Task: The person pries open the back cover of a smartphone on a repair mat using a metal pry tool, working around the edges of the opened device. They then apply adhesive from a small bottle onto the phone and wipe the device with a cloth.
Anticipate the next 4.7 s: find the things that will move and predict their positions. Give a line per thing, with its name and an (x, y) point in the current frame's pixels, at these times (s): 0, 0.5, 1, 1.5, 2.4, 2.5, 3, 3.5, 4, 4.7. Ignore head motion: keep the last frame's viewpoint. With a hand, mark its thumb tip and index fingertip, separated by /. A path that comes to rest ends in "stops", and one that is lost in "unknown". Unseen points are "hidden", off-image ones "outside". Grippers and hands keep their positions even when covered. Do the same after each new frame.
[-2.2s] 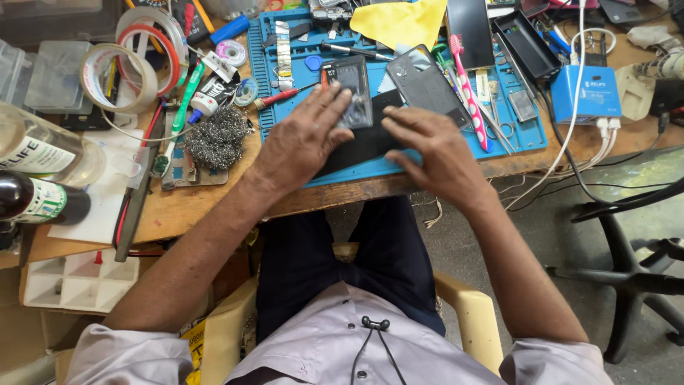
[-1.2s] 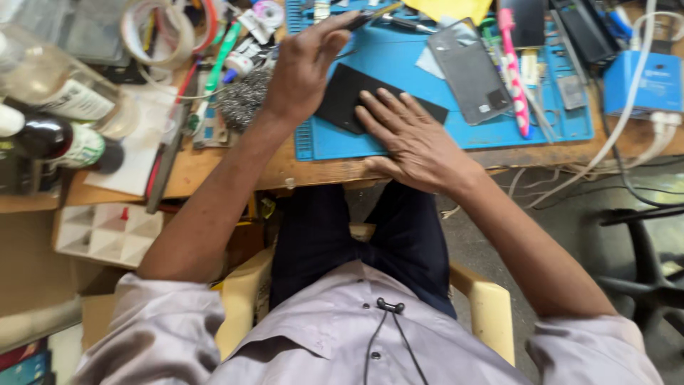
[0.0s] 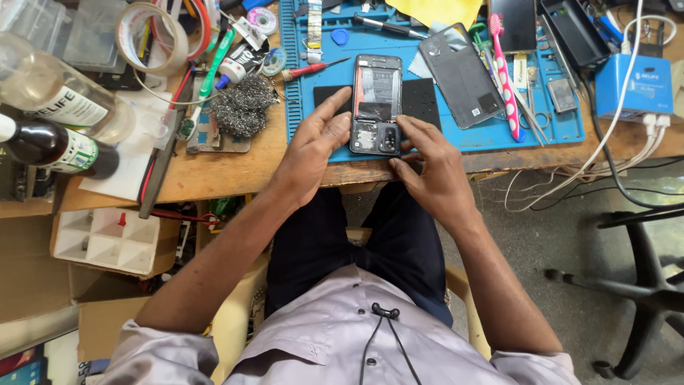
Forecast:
opened smartphone: (376, 105) (392, 37) (371, 22) (368, 33) (366, 38) (367, 39) (364, 43) (370, 41) (373, 41) (432, 66)
left hand: (349, 120)/(352, 91) (375, 57)/(375, 10) (355, 18)/(367, 1) (337, 27)/(356, 15) (334, 27)/(353, 23) (334, 28)/(351, 23) (331, 32)/(347, 25) (336, 32)/(354, 27) (338, 30)/(360, 32) (338, 125)/(340, 92)
right hand: (393, 163)/(395, 118) (423, 11)/outside (391, 51)/(411, 9) (386, 58)/(409, 16) (383, 64)/(406, 22) (383, 64)/(403, 24) (379, 68)/(399, 23) (383, 64)/(403, 24) (383, 65)/(397, 29) (444, 76)/(446, 60)

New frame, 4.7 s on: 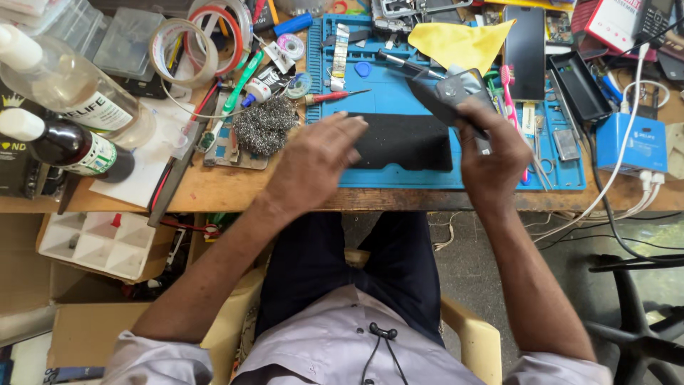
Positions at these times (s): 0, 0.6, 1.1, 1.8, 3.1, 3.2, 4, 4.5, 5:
opened smartphone: (449, 107) (423, 93) (381, 146) stops
adhesive tube: (264, 83) (264, 83) (264, 83) (268, 79) (366, 239) (375, 231) (386, 97) (378, 101) (376, 101)
left hand: (356, 154)/(360, 123) (337, 163)/(330, 110) (327, 185)/(321, 145) (274, 91)/(265, 63) (329, 231)/(322, 229) (333, 233)/(327, 221) (343, 170)/(325, 86) stops
right hand: (462, 119)/(466, 105) (447, 118)/(464, 88) (448, 159)/(433, 135) (458, 150)/(460, 134) (370, 249)/(369, 226) (376, 240)/(374, 221) (379, 97)/(380, 95) (368, 100)/(372, 103) (366, 99)/(371, 103)

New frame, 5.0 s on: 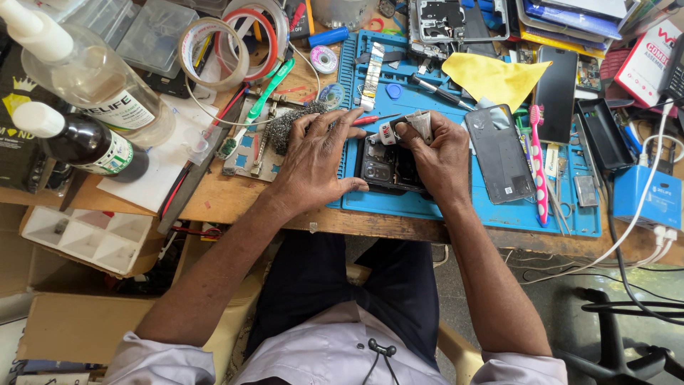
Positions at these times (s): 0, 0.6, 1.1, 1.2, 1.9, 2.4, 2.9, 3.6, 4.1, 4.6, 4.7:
adhesive tube: (407, 128) (406, 131) (405, 135) (405, 135) (404, 143) (403, 150) (402, 159) (400, 171) (402, 176) stops
left hand: (368, 192)/(362, 106) (369, 193)/(363, 108) (367, 192)/(362, 109) (367, 192)/(362, 110) (368, 192)/(361, 111) (367, 194)/(362, 115) stops
right hand: (397, 125)/(401, 129) (395, 129)/(403, 134) (396, 132)/(402, 135) (395, 133)/(401, 135) (395, 140)/(400, 142) (395, 146)/(400, 147) (392, 155)/(400, 150) (390, 168)/(398, 163) (392, 175)/(399, 168) stops

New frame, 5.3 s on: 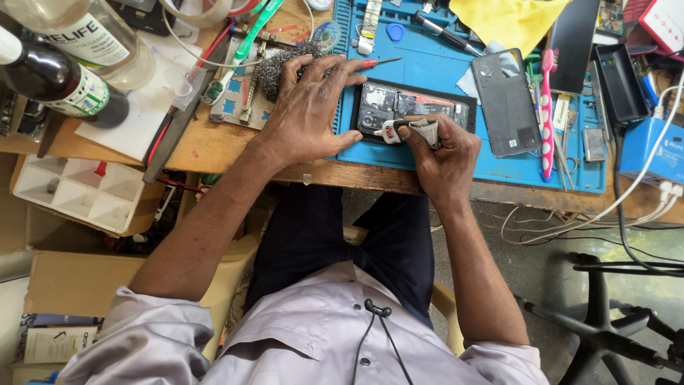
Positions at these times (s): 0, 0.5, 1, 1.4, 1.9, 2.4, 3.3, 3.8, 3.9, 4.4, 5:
adhesive tube: (410, 130) (417, 132) (420, 134) (421, 134) (426, 137) (421, 135) (433, 139) (441, 140) (444, 141) (443, 142) (455, 146)
right hand: (401, 128)/(408, 124) (408, 128)/(417, 126) (412, 128)/(419, 126) (413, 131)/(422, 129) (419, 132)/(427, 129) (414, 130)/(421, 129) (425, 132)/(432, 134) (435, 133)/(442, 134) (436, 134)/(444, 135) (435, 135)/(443, 135) (448, 139)/(455, 138)

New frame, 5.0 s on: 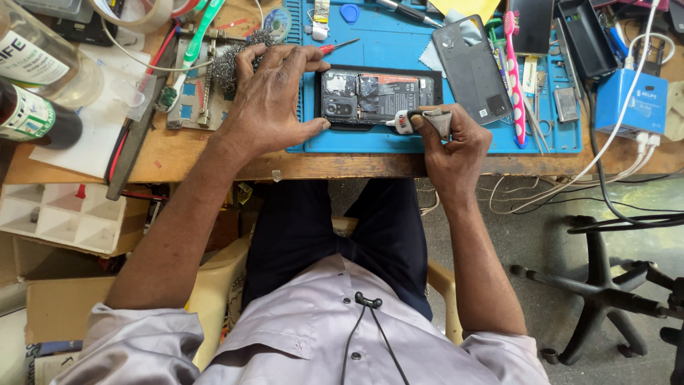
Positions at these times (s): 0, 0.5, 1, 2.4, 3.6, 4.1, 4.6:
adhesive tube: (423, 122) (434, 124) (449, 126) (472, 128) (443, 69) (372, 46) (368, 48)
left hand: (324, 127)/(319, 54) (321, 128)/(319, 54) (320, 130)/(318, 55) (321, 132)/(317, 58) (329, 129)/(323, 45) stops
right hand: (415, 115)/(422, 113) (425, 118)/(432, 117) (439, 120)/(448, 119) (462, 123)/(470, 125) (440, 58)/(449, 81) (362, 38)/(366, 48) (358, 42)/(365, 51)

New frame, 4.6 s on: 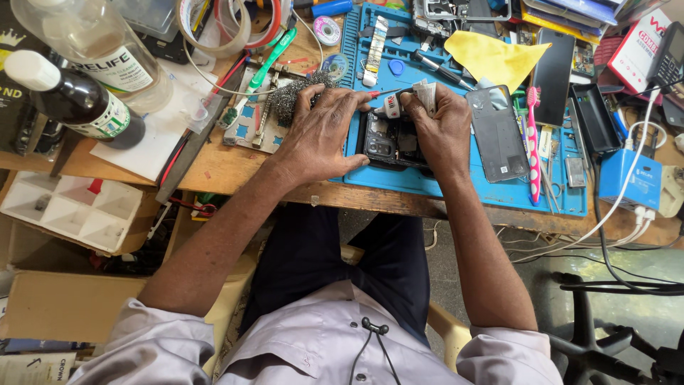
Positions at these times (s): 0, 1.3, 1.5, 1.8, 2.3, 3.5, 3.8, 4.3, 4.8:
adhesive tube: (410, 102) (421, 104) (417, 104) (407, 101) (424, 104) (459, 115) (466, 119) (450, 117) (456, 118)
right hand: (403, 95)/(406, 103) (413, 95)/(417, 103) (410, 98)/(415, 105) (402, 95)/(408, 103) (418, 98)/(423, 105) (454, 107)/(461, 114) (461, 111)/(467, 117) (443, 111)/(448, 115) (451, 111)/(457, 117)

